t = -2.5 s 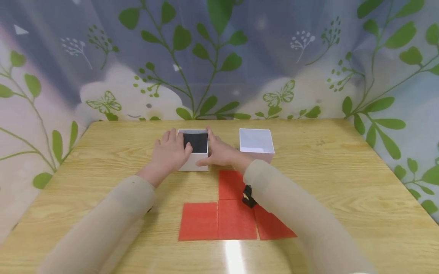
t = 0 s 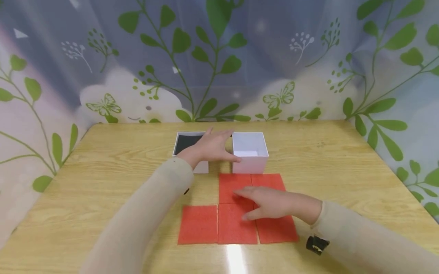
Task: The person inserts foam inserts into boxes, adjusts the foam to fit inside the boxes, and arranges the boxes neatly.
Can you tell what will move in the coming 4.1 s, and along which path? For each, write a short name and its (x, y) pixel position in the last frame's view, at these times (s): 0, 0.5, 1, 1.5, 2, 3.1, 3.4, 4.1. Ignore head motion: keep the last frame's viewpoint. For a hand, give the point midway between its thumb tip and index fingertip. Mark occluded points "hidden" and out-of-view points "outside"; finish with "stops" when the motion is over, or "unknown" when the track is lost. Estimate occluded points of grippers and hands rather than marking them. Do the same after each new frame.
pink open box: (250, 152) (248, 152) (249, 152) (249, 152) (249, 152) (248, 152) (248, 152) (241, 148)
red foam square: (277, 226) (277, 226) (277, 226) (277, 226) (270, 221) (266, 210) (264, 201) (255, 161)
right hand: (237, 202) (241, 202) (265, 182) (269, 183) (270, 212) (269, 207) (269, 195) (259, 160)

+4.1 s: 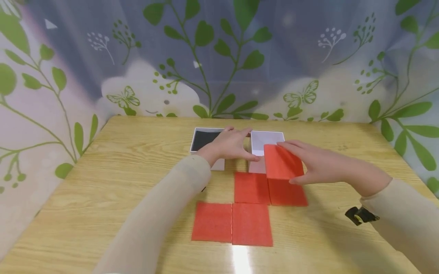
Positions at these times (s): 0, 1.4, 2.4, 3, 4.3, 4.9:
pink open box: (261, 147) hidden (268, 155) stops
red foam square: (283, 161) (268, 142) hidden (268, 143) stops
right hand: (279, 161) (266, 143) unknown

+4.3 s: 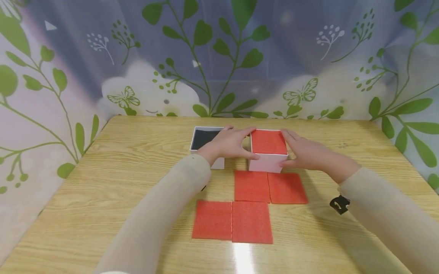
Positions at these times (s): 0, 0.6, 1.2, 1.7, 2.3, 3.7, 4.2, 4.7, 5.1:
right hand: (277, 147) (278, 155) (258, 166) (256, 165) (254, 164) (256, 150) (251, 149) (254, 159) (257, 159)

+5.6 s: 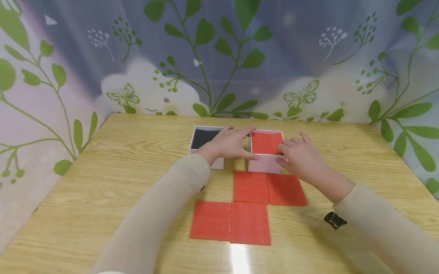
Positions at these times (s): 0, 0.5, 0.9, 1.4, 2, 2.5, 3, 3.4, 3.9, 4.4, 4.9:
right hand: (276, 159) (273, 153) (274, 156) (276, 158) (261, 159) (256, 159) (258, 164) (256, 175) (255, 186) (249, 189) (248, 189)

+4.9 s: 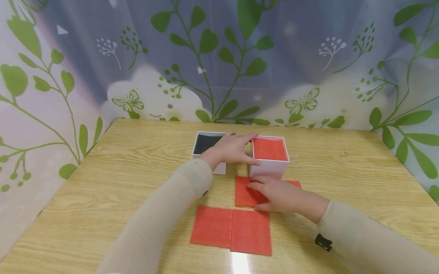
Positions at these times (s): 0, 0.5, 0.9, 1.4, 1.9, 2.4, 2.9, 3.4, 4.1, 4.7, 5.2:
red foam square: (250, 192) (249, 186) (255, 185) (265, 160) (266, 156) (269, 154) (270, 153) (270, 152) (268, 149) stops
right hand: (250, 194) (254, 188) (261, 185) (273, 164) (271, 162) (270, 161) (268, 162) (276, 159) (265, 157) (252, 157) (254, 155)

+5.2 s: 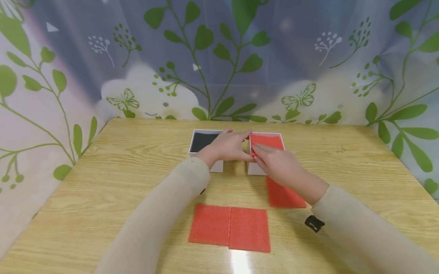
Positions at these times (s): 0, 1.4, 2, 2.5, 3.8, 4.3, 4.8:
right hand: (251, 153) (266, 156) (266, 156) (265, 155) (251, 158) (250, 151) (252, 154)

